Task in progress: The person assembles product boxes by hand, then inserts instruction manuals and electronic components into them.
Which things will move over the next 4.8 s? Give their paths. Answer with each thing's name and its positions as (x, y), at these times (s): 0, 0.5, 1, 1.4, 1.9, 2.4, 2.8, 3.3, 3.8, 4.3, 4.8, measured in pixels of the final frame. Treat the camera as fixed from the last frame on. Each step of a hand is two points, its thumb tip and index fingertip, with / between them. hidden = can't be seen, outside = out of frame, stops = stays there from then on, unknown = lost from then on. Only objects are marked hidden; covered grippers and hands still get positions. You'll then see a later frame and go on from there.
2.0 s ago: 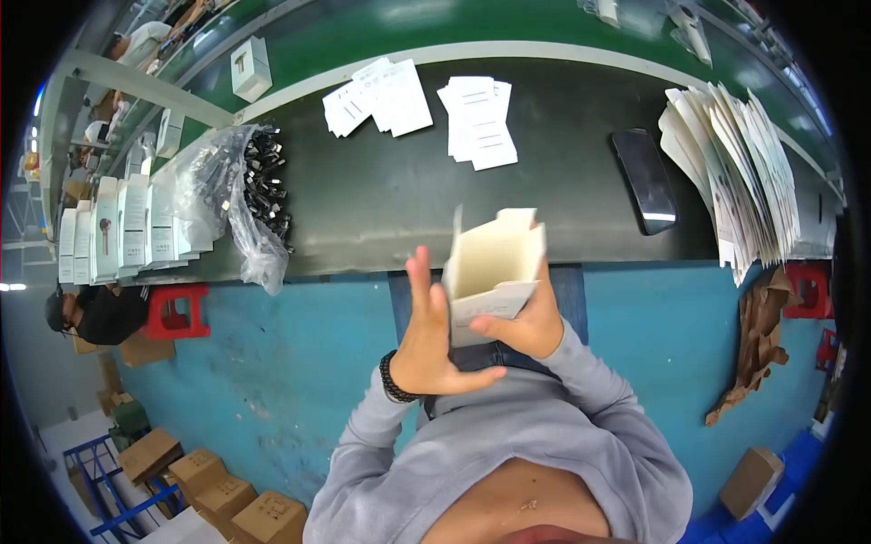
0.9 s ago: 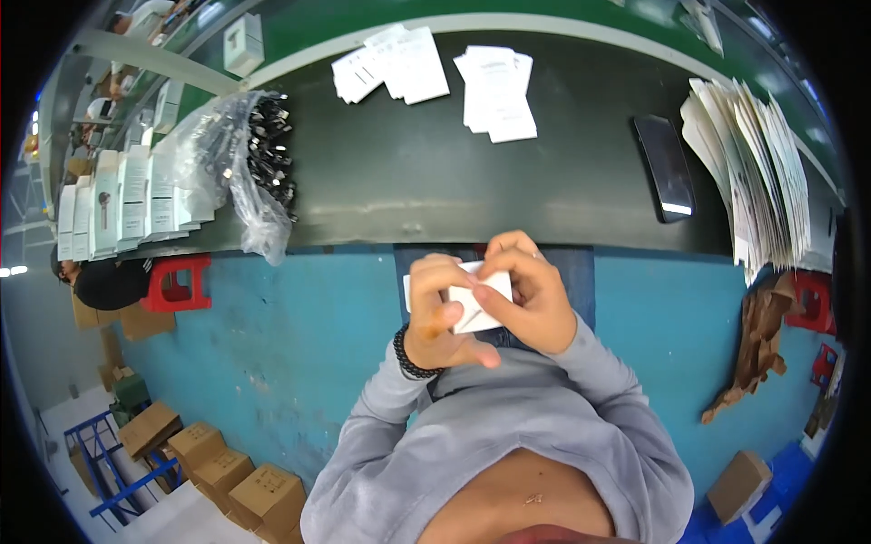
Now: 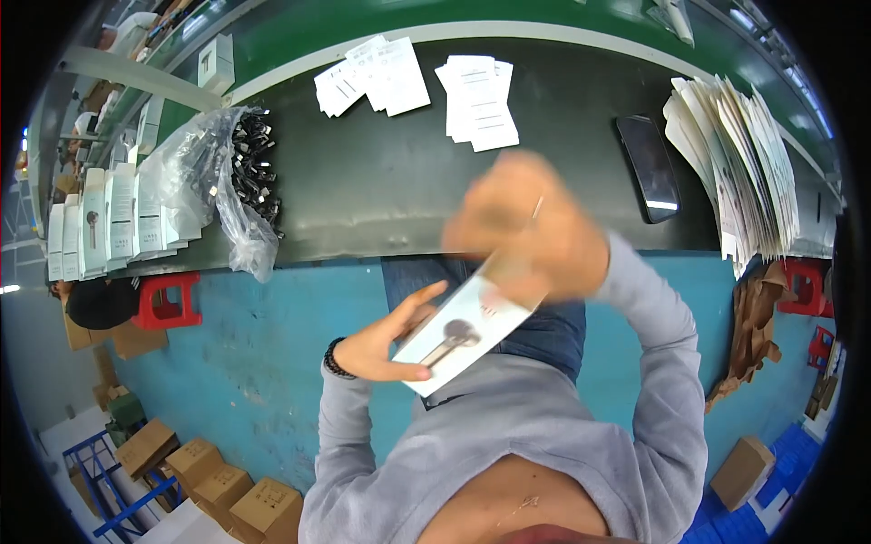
white product box: (465, 326) (400, 300) (416, 291) (434, 272) (448, 281) (398, 288) (365, 288) (402, 273) (315, 162) (315, 7) (271, 26)
white instruction leaflet: (480, 102) (480, 102) (476, 98) (487, 96) (463, 210) hidden hidden hidden hidden hidden hidden
left hand: (428, 380)/(438, 290) (383, 379)/(393, 313) (387, 361)/(406, 295) (426, 332)/(402, 266) (432, 344)/(411, 273) (403, 350)/(373, 290) (378, 344)/(343, 299) (408, 334)/(363, 278) (315, 210)/(302, 158) outside/(308, 13) (376, 21)/outside
right hand: (493, 273)/(464, 223) (510, 144)/(501, 129) (511, 139)/(500, 124) (573, 89)/(559, 64) (525, 168)/(505, 168) (307, 142)/(304, 128) (290, 135)/(291, 129) (450, 275)/(397, 255) (716, 107)/(702, 66) (772, 219)/(784, 196) (771, 221)/(778, 194)

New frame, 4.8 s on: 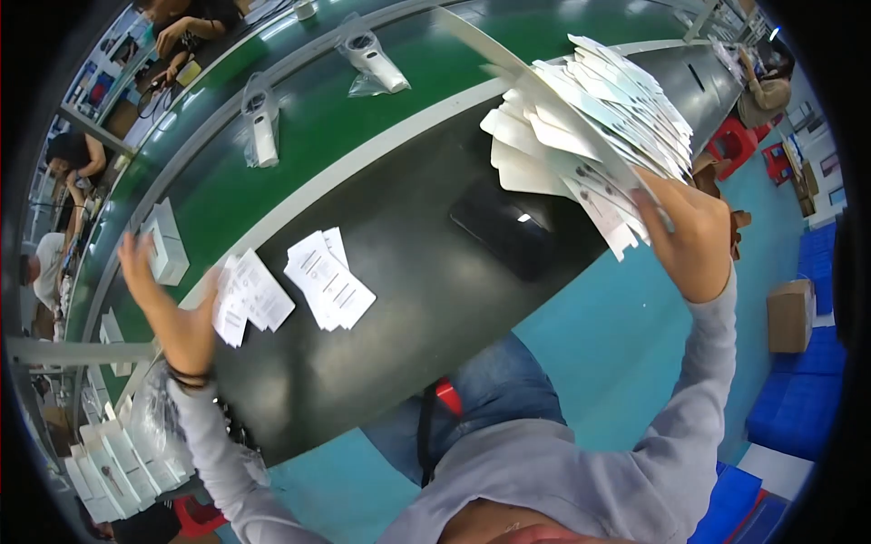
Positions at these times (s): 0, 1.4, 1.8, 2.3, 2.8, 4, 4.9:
white product box: (565, 120) (403, 455) (388, 434) (370, 423) (408, 440) (378, 471) (341, 449)
left hand: (210, 273)/(148, 242) (428, 470)/(378, 435) (387, 445)/(333, 417) (431, 454)/(333, 410) (441, 469)/(389, 424) (350, 543)/(274, 481) (381, 523)/(374, 471)
right hand: (642, 205)/(636, 171) (445, 423)/(417, 415) (424, 448)/(401, 421) (445, 472)/(400, 370) (428, 467)/(398, 407) (436, 482)/(387, 412) (374, 296)/(353, 284)

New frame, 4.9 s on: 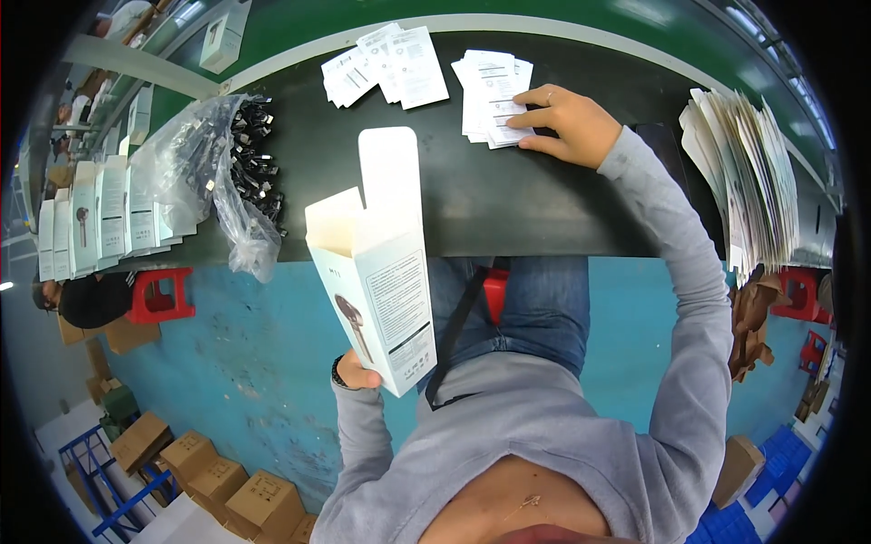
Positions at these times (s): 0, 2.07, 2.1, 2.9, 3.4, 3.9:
white product box: (381, 279) (364, 300) (359, 300) (374, 273) (368, 219) outside
left hand: (374, 384)/(397, 322) (408, 366)/(402, 329) (406, 368)/(399, 328) (402, 343)/(383, 289) (391, 318)/(365, 235) (313, 24)/(318, 2)
right hand: (527, 145)/(512, 122) (290, 172)/(291, 154) (287, 173)/(288, 155) (379, 185)/(376, 170) (610, 419)/(616, 402) (746, 364)/(720, 345)

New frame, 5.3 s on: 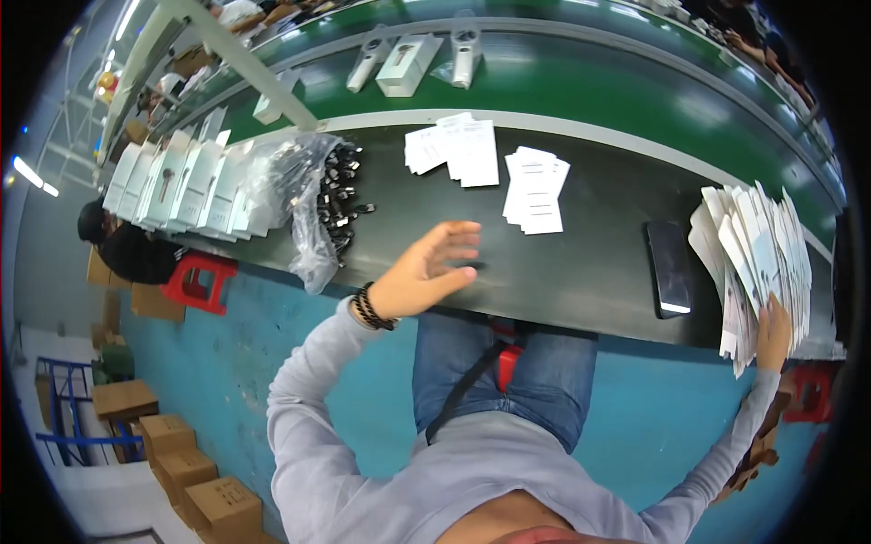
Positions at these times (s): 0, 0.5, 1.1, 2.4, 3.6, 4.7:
white product box: hidden (550, 262) (541, 355) (501, 315) (502, 348) (405, 326)
left hand: (470, 274)/(475, 227) (584, 354)/(639, 383) (524, 422)/(578, 325) (522, 361)/(474, 277) (521, 418)/(474, 330) (408, 396)/(413, 344)
right hand: (766, 311)/(773, 295) (661, 339)/(661, 338) (627, 346)/(603, 331) (484, 379)/(542, 285) (502, 348)/(508, 322) (491, 182)/(481, 156)

